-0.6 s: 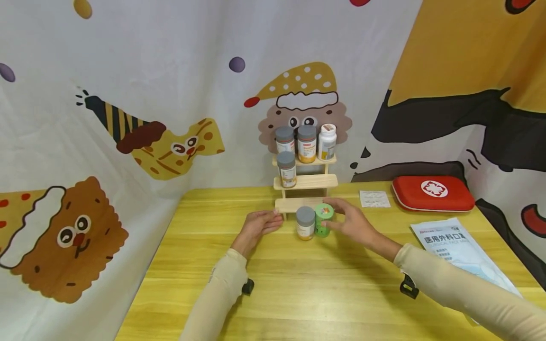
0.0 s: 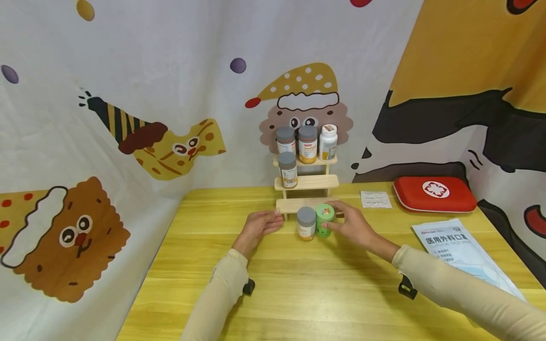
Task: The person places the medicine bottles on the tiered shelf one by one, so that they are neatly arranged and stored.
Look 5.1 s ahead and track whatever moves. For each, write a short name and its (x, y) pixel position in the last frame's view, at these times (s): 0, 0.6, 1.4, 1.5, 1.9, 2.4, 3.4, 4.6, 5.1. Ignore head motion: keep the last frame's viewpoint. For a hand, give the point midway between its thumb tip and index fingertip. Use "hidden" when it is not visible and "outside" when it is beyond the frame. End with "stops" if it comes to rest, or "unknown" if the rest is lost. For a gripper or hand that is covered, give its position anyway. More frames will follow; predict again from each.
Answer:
green medicine bottle: (324, 220) (325, 220) (327, 205) (327, 201) (322, 185) (315, 175) (312, 169) stops
right hand: (325, 214) (326, 215) (328, 198) (328, 195) (323, 181) (317, 171) (314, 162) (318, 170) (314, 187)

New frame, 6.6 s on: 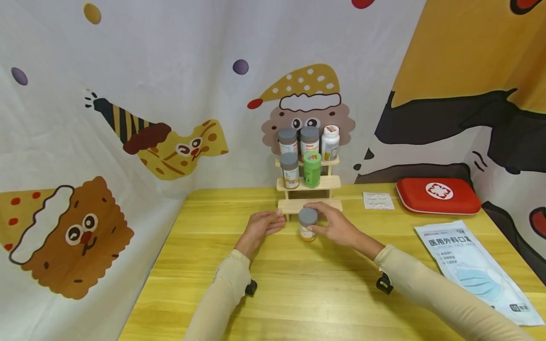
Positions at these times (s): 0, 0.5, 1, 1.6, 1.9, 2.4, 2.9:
gray-capped bottle with white and orange label: (308, 224) (308, 224) (313, 213) (331, 188) (336, 179) (334, 174) (333, 170)
right hand: (307, 217) (307, 217) (313, 204) (333, 178) (339, 169) (336, 164) (335, 160)

